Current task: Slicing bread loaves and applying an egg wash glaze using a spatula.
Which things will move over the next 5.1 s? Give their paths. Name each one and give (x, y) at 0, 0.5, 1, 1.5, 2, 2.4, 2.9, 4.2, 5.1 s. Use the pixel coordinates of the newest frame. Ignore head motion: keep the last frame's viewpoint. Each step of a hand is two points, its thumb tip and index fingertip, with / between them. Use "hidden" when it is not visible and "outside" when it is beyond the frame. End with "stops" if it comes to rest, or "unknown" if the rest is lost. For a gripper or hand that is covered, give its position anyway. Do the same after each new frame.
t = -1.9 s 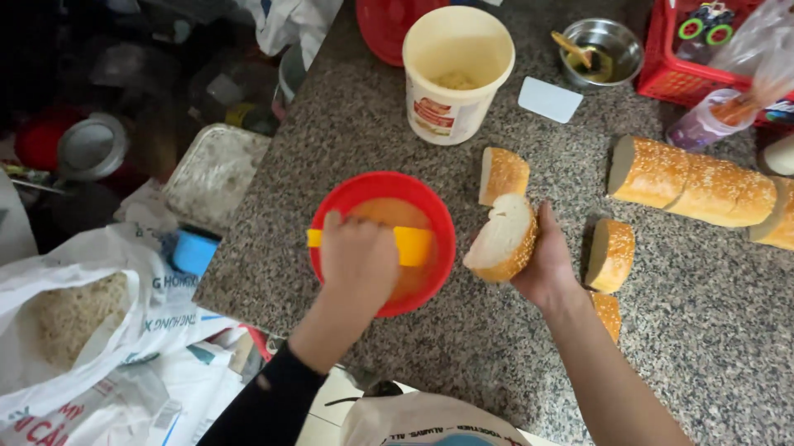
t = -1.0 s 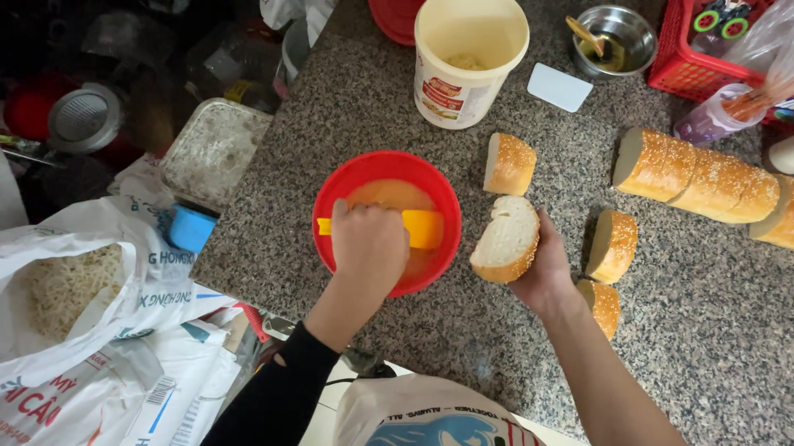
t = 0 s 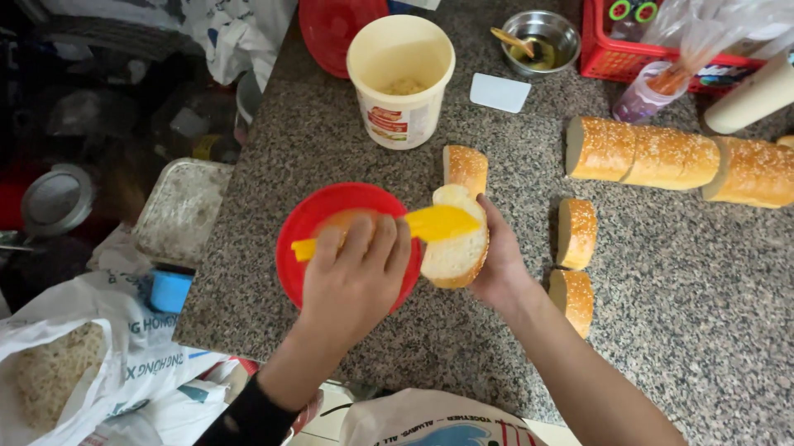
yellow spatula: (409, 228) (378, 215) (380, 205) (388, 212) (340, 244) (358, 255) (351, 254) (471, 270) (384, 238)
sesame bread slice: (455, 239) (461, 242) (473, 241) (470, 244) (471, 234) (475, 234) (467, 235) (479, 258) (508, 252)
left hand: (392, 256)/(392, 224) (369, 216)/(355, 215) (377, 205)/(365, 205) (380, 208)/(366, 213) (335, 245)/(327, 251) (350, 257)/(352, 267) (341, 252)/(334, 255) (469, 264)/(452, 247) (382, 236)/(365, 233)
right hand: (483, 195)/(443, 199) (482, 193)/(444, 201) (494, 189)/(453, 197) (493, 188)/(450, 194) (502, 202)/(464, 202) (498, 209)/(461, 205) (498, 210)/(460, 208) (488, 216)/(453, 230) (529, 209)/(485, 215)

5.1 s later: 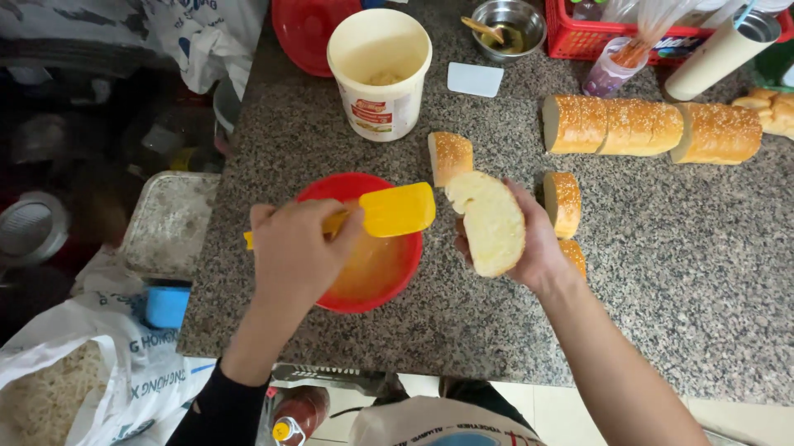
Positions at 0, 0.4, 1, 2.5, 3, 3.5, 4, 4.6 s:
yellow spatula: (362, 217) (358, 234) (115, 431) outside outside (189, 403) (311, 217) (277, 202)
sesame bread slice: (488, 223) (477, 223) (439, 251) (439, 251) (439, 251) (439, 251) (439, 251) (441, 221)
left hand: (360, 215)/(344, 214) (353, 237)/(341, 238) outside/(111, 443) outside outside (179, 438)/(178, 410) (295, 228)/(293, 217) (260, 205)/(260, 198)
right hand: (506, 180)/(464, 190) (471, 238)/(513, 199) (334, 252)/(341, 189) outside outside (392, 220)/(395, 226) (447, 211)/(472, 193) (417, 225)/(456, 184)

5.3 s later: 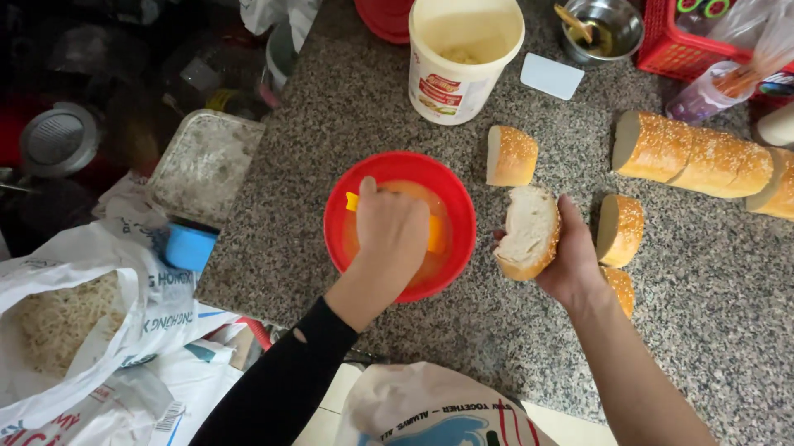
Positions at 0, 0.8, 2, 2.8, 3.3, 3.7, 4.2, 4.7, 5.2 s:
yellow spatula: (409, 223) (409, 202) (471, 207) (442, 157) (462, 154) (425, 145) (316, 218) (269, 190) (384, 146)
sesame bread slice: (528, 233) (529, 225) (515, 237) (519, 225) (510, 233) (518, 231) (527, 210) (475, 198) (472, 220)
left hand: (409, 218)/(405, 229) (401, 203)/(390, 198) (457, 204)/(446, 195) (432, 163)/(420, 159) (455, 158)/(441, 151) (415, 154)/(401, 145) (313, 211)/(300, 214) (270, 189)/(250, 194) (369, 158)/(361, 148)
right hand: (565, 196)/(515, 199) (571, 187)/(528, 183) (568, 183)/(527, 173) (573, 172)/(530, 167) (567, 179)/(520, 174) (577, 182)/(533, 172) (572, 173)/(519, 168) (524, 163)/(470, 160) (522, 175)/(480, 160)

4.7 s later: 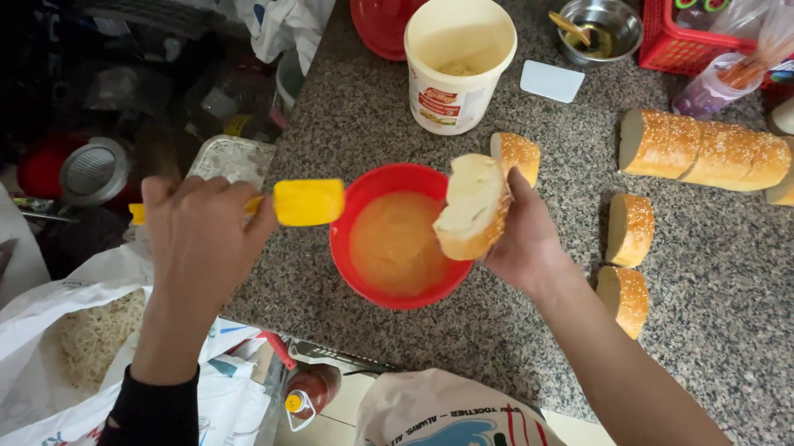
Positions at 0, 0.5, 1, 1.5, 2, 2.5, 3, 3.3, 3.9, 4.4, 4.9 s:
yellow spatula: (270, 204) (374, 158) (387, 162) (406, 175) (369, 191) (412, 225) (414, 232) (411, 221) (444, 228) (490, 191) (463, 234)
sesame bread slice: (473, 207) (470, 228) (467, 231) (470, 233) (518, 199) (549, 215) (536, 226) (537, 218) (535, 204) (520, 247) (528, 210)
left hand: (272, 203)/(253, 208) (360, 170)/(353, 160) (376, 173)/(366, 164) (388, 180)/(381, 172) (360, 192)/(348, 190) (410, 228)/(406, 237) (411, 229)/(398, 233) (401, 222)/(394, 216) (423, 241)/(431, 221) (491, 197)/(472, 182) (459, 233)/(443, 224)
right hand: (514, 170)/(463, 170) (510, 181)/(470, 169) (505, 183)/(465, 174) (507, 181)/(477, 166) (566, 167)/(526, 154) (584, 194)/(538, 184) (580, 205)/(528, 200) (585, 193)/(533, 184) (580, 176)/(531, 168) (529, 183)/(486, 202) (561, 169)/(511, 173)

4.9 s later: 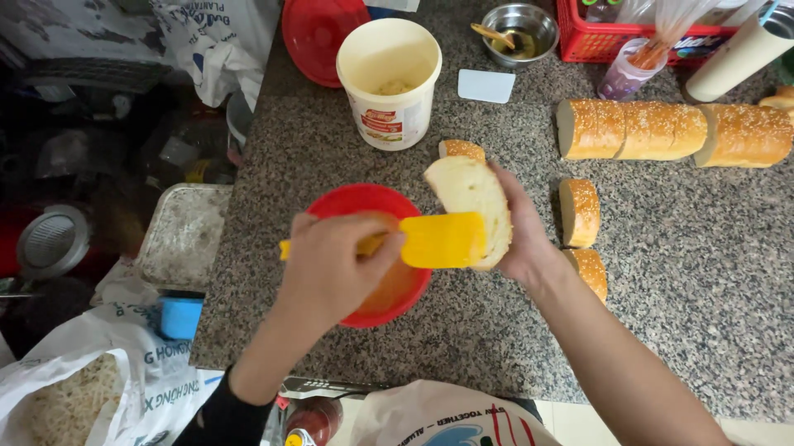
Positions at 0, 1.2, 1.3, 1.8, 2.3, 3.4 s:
yellow spatula: (402, 243) (513, 232) (552, 244) (545, 263) (526, 262) (403, 286)
sesame bread slice: (473, 208) (620, 237) (625, 239) (646, 228) (614, 220) (655, 243)
left hand: (397, 242)/(383, 236) (523, 230)/(497, 236) (558, 237)/(532, 240) (552, 262)/(528, 267) (532, 264)/(508, 269) (409, 251)/(388, 233)
right hand: (494, 166)/(451, 176) (662, 194)/(601, 188) (673, 202)/(615, 194) (683, 196)/(657, 198) (633, 190)/(623, 191) (751, 210)/(696, 207)

